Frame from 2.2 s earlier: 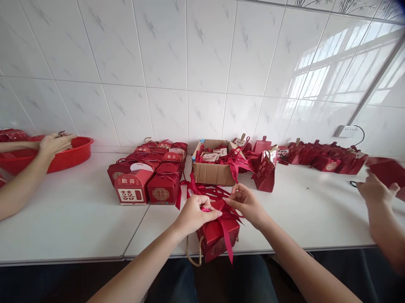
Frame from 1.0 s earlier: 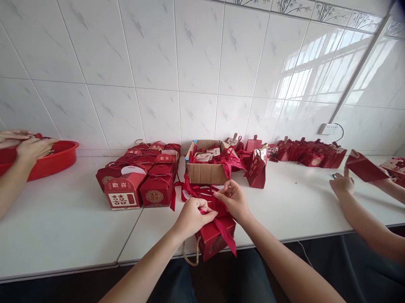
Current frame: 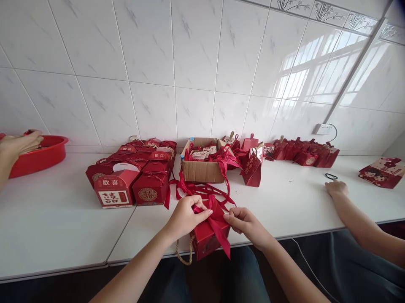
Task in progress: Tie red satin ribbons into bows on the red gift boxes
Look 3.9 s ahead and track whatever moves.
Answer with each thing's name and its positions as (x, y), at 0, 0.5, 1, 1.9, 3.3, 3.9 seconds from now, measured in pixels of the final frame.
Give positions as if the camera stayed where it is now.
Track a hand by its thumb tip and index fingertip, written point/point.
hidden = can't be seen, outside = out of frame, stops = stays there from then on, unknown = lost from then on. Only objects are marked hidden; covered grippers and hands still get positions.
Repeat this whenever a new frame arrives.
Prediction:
red gift box with satin bow and rope handle: (210, 231) (210, 231) (211, 229) (214, 228) hidden (271, 180)
left hand: (212, 210)/(197, 212) (214, 211)/(196, 209) (217, 214)/(199, 210) (212, 210)/(203, 196) (181, 223)/(181, 210) (181, 223)/(181, 210)
right hand: (225, 214)/(237, 227) (226, 192)/(231, 208) (216, 195)/(229, 205) (229, 201)/(226, 205) unknown

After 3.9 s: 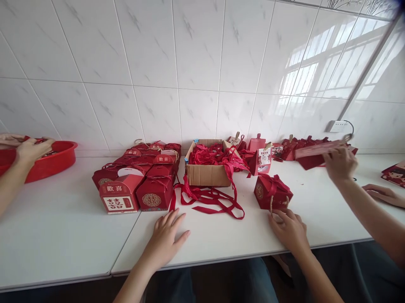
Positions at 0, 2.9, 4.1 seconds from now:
left hand: (186, 230)/(186, 216) (147, 207)/(144, 204) (129, 194)/(103, 190)
right hand: (271, 216)/(270, 213) (257, 200)/(261, 194) (202, 213)/(200, 202)

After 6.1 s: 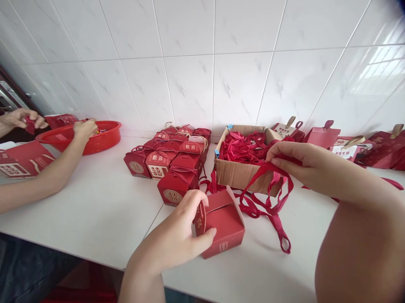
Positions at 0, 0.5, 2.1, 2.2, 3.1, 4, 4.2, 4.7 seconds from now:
red gift box with rounded flaps: (220, 223) (211, 224) (212, 222) (210, 223) (211, 224) stops
red satin ribbon: (271, 170) (263, 178) hidden hidden (260, 236) stops
left hand: (208, 227)/(206, 212) (218, 208)/(220, 198) (206, 203)/(206, 203) (209, 205)/(208, 208) (213, 209)/(218, 194) (214, 203)/(218, 202) stops
right hand: (271, 160)/(270, 168) (256, 180)/(245, 179) unknown

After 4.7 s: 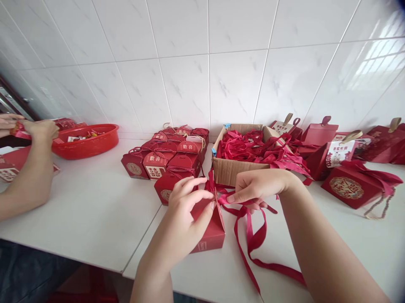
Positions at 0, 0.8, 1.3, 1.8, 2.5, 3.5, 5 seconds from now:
red gift box with rounded flaps: (208, 225) (207, 225) (195, 227) (185, 236) (192, 231) (196, 235) (197, 227)
red satin ribbon: (258, 233) (256, 233) (217, 204) (192, 212) (213, 218) (210, 226) (214, 208)
left hand: (211, 203)/(215, 204) (209, 205)/(213, 211) (184, 197)/(190, 202) (155, 207)/(162, 217) (168, 206)/(167, 200) (169, 202)/(175, 200) (178, 196)/(180, 197)
right hand: (226, 208)/(258, 207) (223, 204)/(252, 207) (211, 188)/(205, 188) (179, 213)/(180, 209) (188, 192)/(189, 190) (184, 207)/(183, 208) (226, 218)/(228, 220)

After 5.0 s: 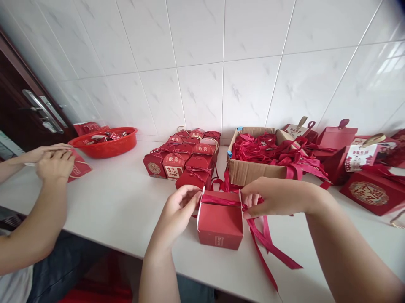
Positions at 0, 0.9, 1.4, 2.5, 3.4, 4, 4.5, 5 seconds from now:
red satin ribbon: (235, 204) (225, 202) (222, 197) (222, 200) (221, 195) (221, 197) (223, 204) (223, 204)
left hand: (202, 191)/(202, 192) (199, 191)/(194, 200) (193, 194)/(186, 193) (200, 192)/(198, 205) (202, 193)/(189, 200) (202, 194)/(188, 205) (207, 199)/(197, 208) (207, 202)/(191, 213)
right hand: (247, 213)/(248, 215) (248, 211)/(258, 212) (266, 194)/(265, 194) (243, 210)/(259, 211) (246, 193)/(253, 200) (244, 196)/(259, 192) (252, 206)/(258, 208) (250, 204)/(260, 208)

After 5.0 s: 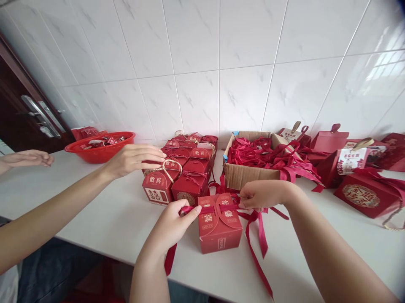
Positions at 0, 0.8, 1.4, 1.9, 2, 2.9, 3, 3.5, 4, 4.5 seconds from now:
red gift box with rounded flaps: (219, 223) (220, 225) (219, 227) (224, 225) (226, 222) (243, 201) (242, 200) (242, 200) (246, 201) (250, 200)
red satin ribbon: (218, 209) (216, 202) (216, 201) (224, 197) (227, 196) (242, 182) (242, 183) (242, 184) (245, 184) (249, 182)
left hand: (202, 207)/(186, 218) (182, 193)/(187, 206) (166, 182)/(185, 182) (215, 147)/(220, 142) (221, 139)/(226, 135) (236, 129)/(234, 121) (238, 129)/(236, 119) (232, 124)/(232, 108) (236, 133)/(241, 114) (233, 133)/(241, 107)
right hand: (245, 208)/(255, 212) (241, 205)/(241, 198) (257, 175)/(246, 165) (264, 143)/(266, 139) (271, 138)/(272, 137) (283, 137)/(283, 129) (290, 129)/(293, 130) (290, 123)/(297, 122) (295, 122)/(297, 109) (300, 123)/(301, 105)

